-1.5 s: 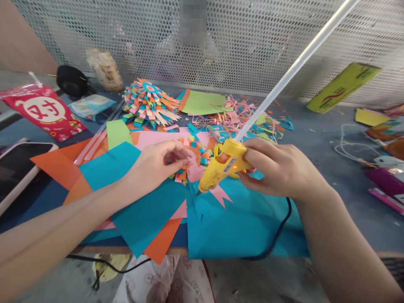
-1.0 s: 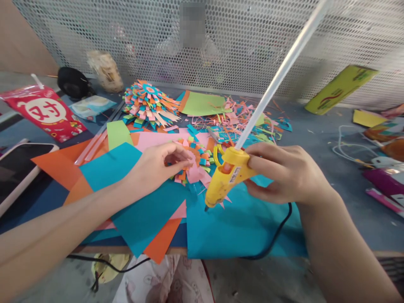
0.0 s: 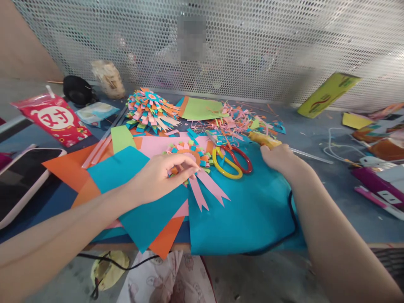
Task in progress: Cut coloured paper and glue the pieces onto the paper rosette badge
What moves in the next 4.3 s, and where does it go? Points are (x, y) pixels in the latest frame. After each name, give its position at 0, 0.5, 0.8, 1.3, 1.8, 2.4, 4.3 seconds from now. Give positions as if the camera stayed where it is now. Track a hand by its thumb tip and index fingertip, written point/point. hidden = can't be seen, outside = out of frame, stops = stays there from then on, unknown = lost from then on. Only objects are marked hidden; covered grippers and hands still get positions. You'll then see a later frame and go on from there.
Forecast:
yellow hot glue gun: (268, 142) (274, 153) stops
left hand: (197, 169)/(197, 173) (188, 179)/(195, 180) (188, 187)/(199, 190) (190, 185)/(198, 195) (191, 187)/(199, 195) (189, 202)/(190, 198) (185, 203)/(179, 198)
right hand: (259, 143)/(272, 146) (230, 161)/(230, 158) (207, 218)/(207, 193) (207, 213)/(205, 195) (211, 209)/(204, 201) (211, 209)/(198, 202) (213, 210)/(195, 188)

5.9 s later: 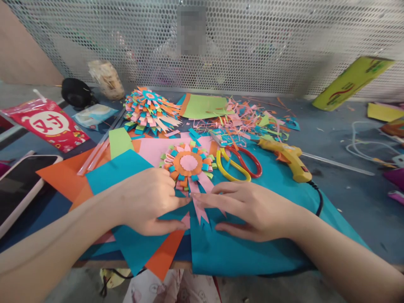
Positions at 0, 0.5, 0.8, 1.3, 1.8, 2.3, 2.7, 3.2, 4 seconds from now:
multicoloured paper rosette badge: (188, 162) (188, 162) (188, 163) (188, 163) (189, 164) (189, 165) (193, 168) (203, 165) (188, 129)
teal paper ribbon strip: hidden hidden hidden (202, 207) (200, 207) (202, 210) (208, 202) (212, 211) (192, 187)
left hand: (185, 219)/(186, 206) (188, 209)/(174, 213) (205, 201)/(200, 220) (205, 200)/(195, 203) (209, 210)/(197, 205) (209, 214)/(194, 209) (196, 170)/(206, 214) (190, 156)/(191, 173) (171, 151)/(156, 144)
right hand: (217, 224)/(194, 198) (218, 219)/(199, 209) (221, 215)/(207, 205) (215, 204)/(211, 195) (191, 215)/(213, 226) (196, 219)/(213, 227) (210, 194)/(217, 207) (218, 228)/(231, 244) (183, 178)/(195, 187)

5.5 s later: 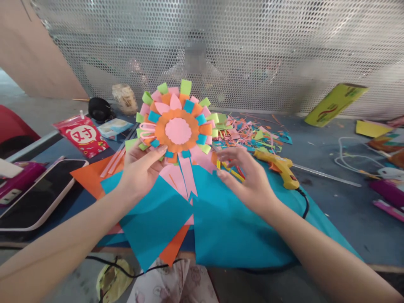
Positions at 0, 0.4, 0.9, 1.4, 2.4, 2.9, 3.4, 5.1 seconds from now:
multicoloured paper rosette badge: (178, 130) (160, 119) (151, 113) (156, 116) (158, 116) (157, 117) (158, 115) (165, 120)
teal paper ribbon strip: (187, 178) (176, 158) (170, 153) (171, 154) (173, 158) (172, 158) (172, 158) (176, 163)
left hand: (170, 147)/(157, 140) (158, 135)/(144, 131) (151, 130)/(134, 129) (154, 131)/(139, 129) (155, 132)/(141, 127) (154, 132)/(139, 133) (155, 132)/(139, 130) (159, 134)/(147, 134)
right hand: (214, 171)/(215, 161) (195, 194)/(185, 177) (203, 178)/(195, 166) (206, 166)/(198, 159) (229, 169)/(223, 165) (230, 172)/(222, 171) (225, 153)/(221, 156) (256, 156)/(269, 159)

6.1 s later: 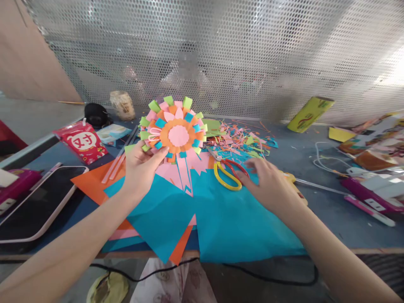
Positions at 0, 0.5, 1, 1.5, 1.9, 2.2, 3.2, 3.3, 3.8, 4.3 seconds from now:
multicoloured paper rosette badge: (178, 136) (187, 142) (193, 148) (158, 121) (171, 161) (174, 163) (188, 171) stops
red and yellow scissors: (228, 170) (228, 170) (228, 170) (228, 170) (228, 170) (228, 170) (231, 171) (230, 172) (231, 168) (258, 159)
smaller teal paper sheet: (157, 212) (157, 212) (157, 212) (157, 212) (157, 212) (157, 212) (159, 209) (155, 204) (127, 163) hidden
teal paper ribbon strip: (185, 177) (191, 183) (194, 188) (175, 164) (174, 195) (177, 196) (192, 201) stops
left hand: (172, 147)/(159, 145) (179, 153)/(166, 150) (179, 158)/(170, 150) (154, 137)/(139, 135) (169, 169)/(156, 160) (169, 172)/(159, 160) (162, 188)/(140, 156) unknown
right hand: (237, 172)/(242, 166) (184, 178)/(185, 180) (186, 178)/(188, 178) (191, 190)/(187, 192) (207, 166)/(201, 160) (208, 168)/(203, 163) (224, 166)/(233, 167) (224, 169)/(232, 168) (228, 170)/(231, 169) (211, 165)/(221, 149)

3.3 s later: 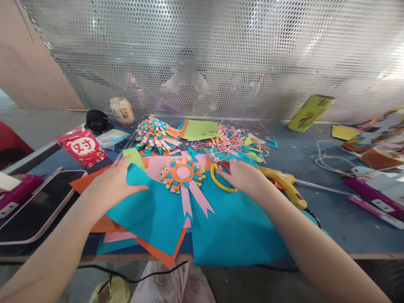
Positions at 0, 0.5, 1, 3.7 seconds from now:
red and yellow scissors: (223, 173) (223, 169) (228, 158) (218, 164)
smaller teal paper sheet: (150, 206) (117, 165) hidden (133, 115)
right hand: (220, 170)/(230, 169) (224, 172)/(229, 171) (203, 166)/(215, 150) (204, 167)/(220, 169)

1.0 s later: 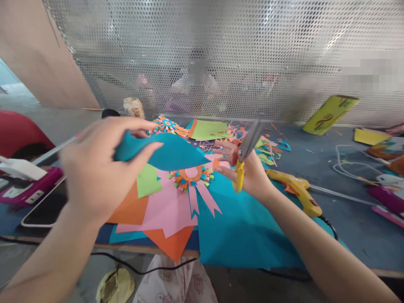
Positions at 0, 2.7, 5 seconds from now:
red and yellow scissors: (242, 157) (230, 164) (237, 163)
right hand: (212, 166)/(224, 150) (212, 166)/(228, 170) (213, 165)/(223, 169)

